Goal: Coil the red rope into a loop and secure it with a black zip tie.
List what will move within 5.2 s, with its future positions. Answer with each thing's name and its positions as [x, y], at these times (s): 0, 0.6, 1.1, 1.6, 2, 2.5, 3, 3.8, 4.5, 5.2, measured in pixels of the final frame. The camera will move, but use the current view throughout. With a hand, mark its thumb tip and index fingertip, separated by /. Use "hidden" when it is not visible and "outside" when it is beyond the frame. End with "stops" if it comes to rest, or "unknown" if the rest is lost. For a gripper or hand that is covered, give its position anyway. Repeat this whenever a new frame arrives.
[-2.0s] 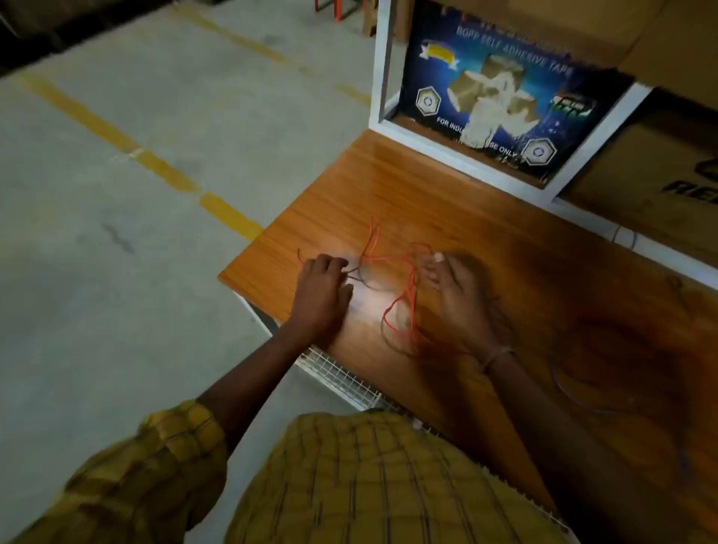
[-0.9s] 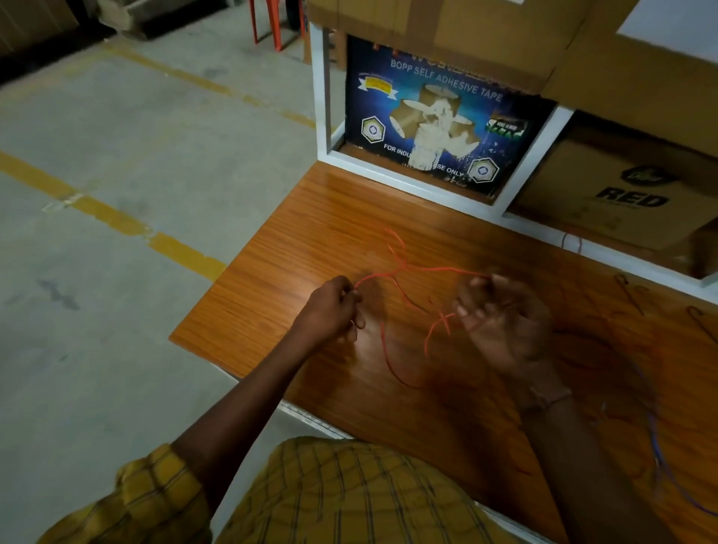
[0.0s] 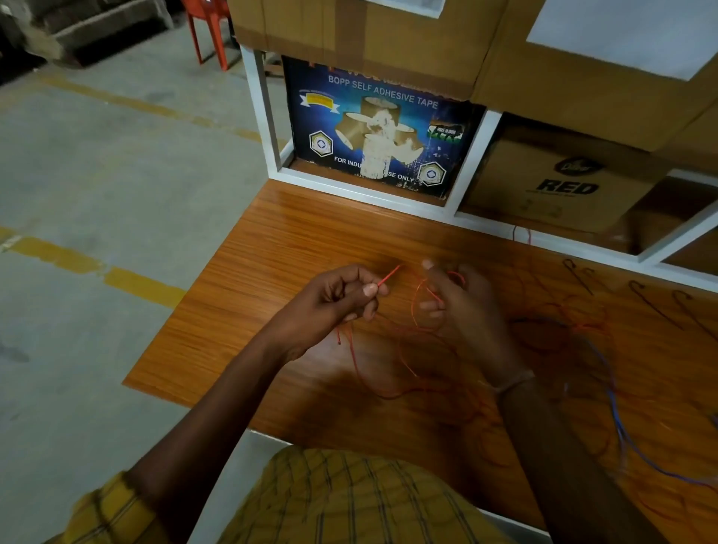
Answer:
thin red rope: [415, 320] [397, 299] [413, 291] [414, 287] [395, 288] [413, 319] [433, 300] [484, 325] [447, 334] [486, 361]
left hand: [370, 288]/[382, 294] [356, 233]/[374, 217] [389, 277]/[401, 249] [390, 279]/[424, 269] [382, 223]/[405, 216] [409, 291]/[408, 252] [409, 313]/[407, 332] [416, 286]/[416, 304] [362, 249]/[371, 254] [469, 280]/[473, 303]
right hand: [427, 261]/[428, 272] [390, 346]/[399, 339] [428, 313]/[428, 318] [451, 247]/[443, 265] [389, 322]/[386, 356] [448, 341]/[434, 339] [446, 301]/[458, 266] [517, 321]/[517, 324] [492, 369]/[506, 395] [484, 307]/[498, 332]

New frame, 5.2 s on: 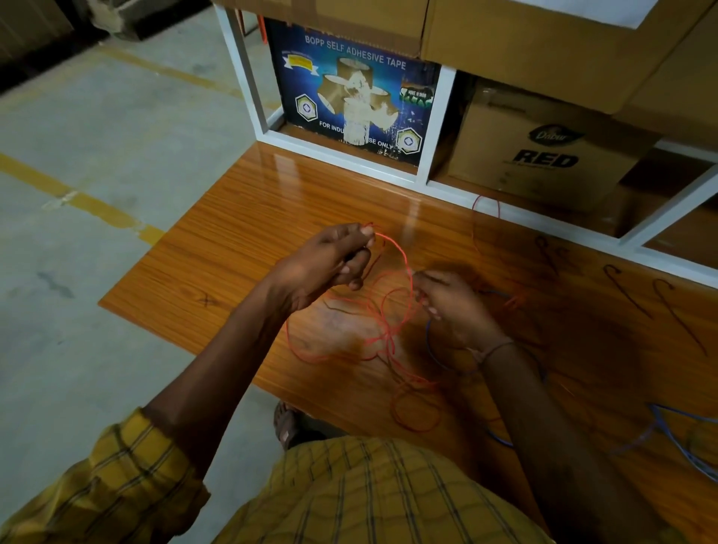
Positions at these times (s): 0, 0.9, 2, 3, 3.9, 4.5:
thin red rope: [390, 312] [391, 286] [394, 253] [391, 282] [407, 296] [375, 238]
left hand: [371, 229]/[369, 250] [369, 190]/[403, 189] [389, 254]/[383, 257] [370, 209]/[377, 193] [400, 299]/[389, 318] [381, 204]/[389, 183]
right hand: [408, 265]/[418, 290] [372, 311]/[366, 323] [415, 264]/[416, 297] [398, 289]/[391, 309] [422, 227]/[424, 246] [377, 288]/[371, 322]

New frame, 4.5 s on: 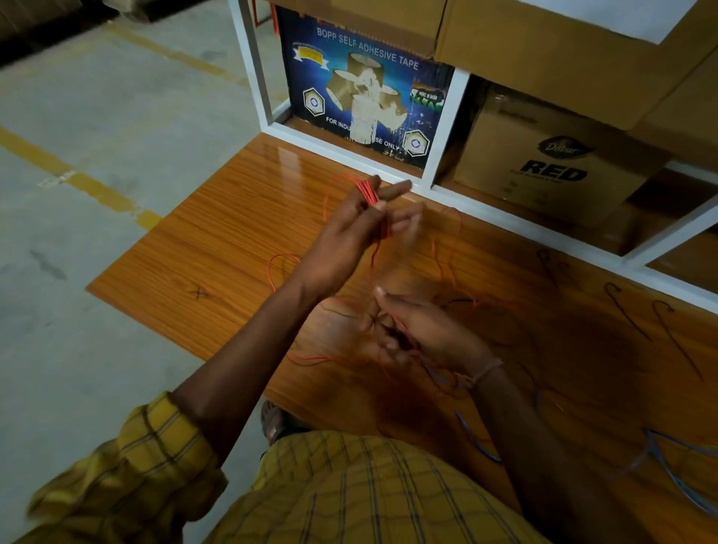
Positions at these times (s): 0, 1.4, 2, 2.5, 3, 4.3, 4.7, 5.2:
thin red rope: [376, 241] [397, 297] [373, 282] [416, 304] [395, 208] [380, 189] [370, 201] [391, 261]
left hand: [385, 206]/[394, 185] [337, 199]/[345, 206] [376, 194]/[387, 183] [395, 213]/[419, 236] [391, 159]/[418, 160] [361, 146]/[404, 142] [400, 220]/[381, 179] [372, 244]/[362, 251]
right hand: [374, 293]/[366, 327] [443, 264]/[446, 275] [381, 319]/[382, 322] [443, 212]/[443, 224] [368, 310]/[378, 291] [390, 288]/[387, 286] [414, 275]/[407, 262] [494, 187]/[473, 173]

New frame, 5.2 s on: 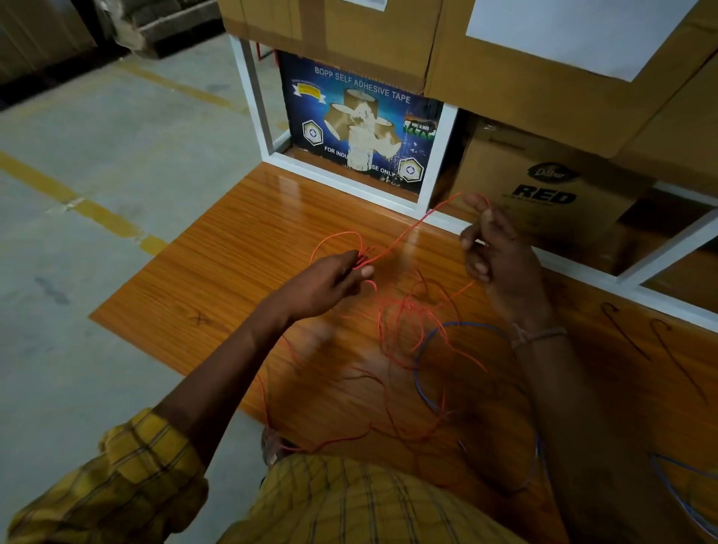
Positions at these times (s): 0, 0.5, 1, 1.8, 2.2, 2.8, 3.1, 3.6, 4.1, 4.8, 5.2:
thin red rope: [387, 286] [380, 294] [379, 299] [372, 270] [351, 225] [381, 265] [371, 236] [356, 225] [393, 271] [346, 210] [368, 253]
left hand: [369, 270]/[359, 276] [378, 256]/[370, 269] [375, 252]/[377, 271] [350, 229]/[347, 225] [367, 221]/[365, 236] [363, 222]/[362, 249] [357, 195]/[371, 204] [380, 237]/[365, 241] [383, 239]/[369, 273] [371, 211]/[368, 213] [397, 286]/[372, 272]
right hand: [484, 214]/[464, 201] [460, 226]/[441, 222] [387, 276]/[395, 288] [410, 279]/[403, 278] [384, 299]/[394, 302] [456, 236]/[440, 231] [395, 298]/[380, 289] [442, 291]/[432, 289] [440, 256]/[429, 262] [401, 324]/[389, 310] [428, 289]/[420, 277]

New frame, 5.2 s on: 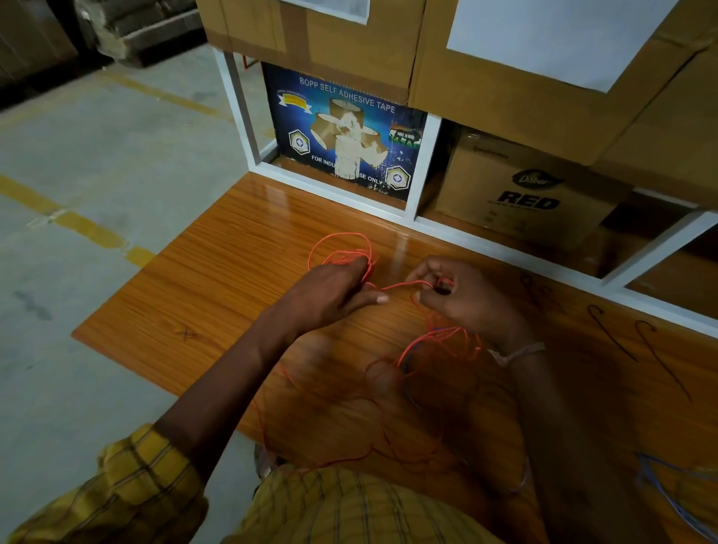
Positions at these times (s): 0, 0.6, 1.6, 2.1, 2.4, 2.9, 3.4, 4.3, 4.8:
thin red rope: [357, 264] [382, 288] [336, 241] [350, 233] [342, 195] [352, 212] [349, 243] [298, 215] [329, 237]
left hand: [386, 297]/[361, 282] [369, 246]/[351, 279] [312, 202]/[310, 223] [323, 191]/[324, 213] [302, 154]/[307, 178] [334, 175]/[356, 163] [379, 261]/[373, 254] [259, 181]/[267, 196] [305, 198]/[313, 215]
right hand: [417, 298]/[409, 286] [427, 281]/[407, 267] [437, 276]/[430, 275] [394, 279]/[384, 284] [390, 299]/[396, 296] [377, 320]/[371, 303] [407, 291]/[395, 297] [428, 300]/[426, 288] [409, 310]/[411, 270]

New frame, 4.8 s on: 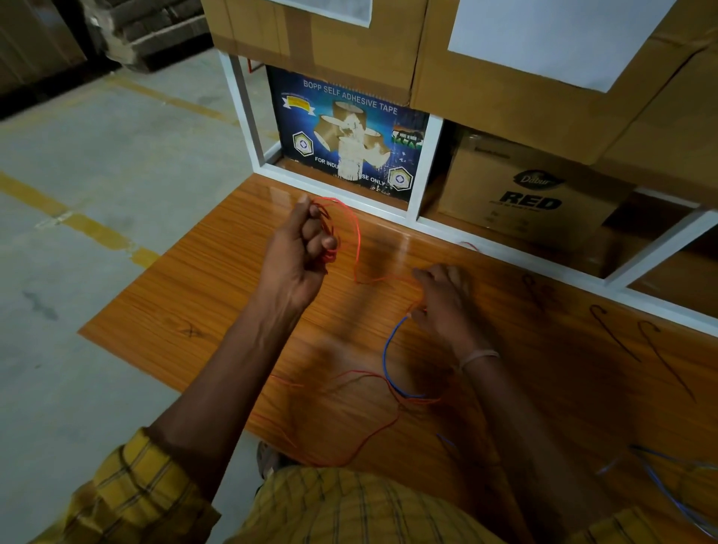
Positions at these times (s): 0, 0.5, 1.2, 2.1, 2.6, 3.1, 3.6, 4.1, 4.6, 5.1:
thin red rope: [331, 236] [352, 247] [331, 223] [356, 226] [332, 223] [362, 267] [381, 270] [331, 247] [316, 243] [313, 251]
left hand: [308, 197]/[315, 214] [324, 209]/[334, 227] [354, 223]/[368, 214] [333, 198]/[354, 195] [380, 230]/[368, 216] [378, 278]/[370, 282] [364, 243]/[376, 244] [306, 223]/[308, 221] [289, 223]/[291, 219] [287, 228]/[291, 225]
right hand: [410, 309]/[413, 269] [430, 248]/[420, 278] [365, 305]/[386, 321] [400, 288]/[406, 298] [380, 310]/[373, 310] [407, 283]/[406, 281] [386, 294]/[400, 278] [419, 290]/[423, 289] [428, 283]/[428, 288] [417, 320]/[412, 324]

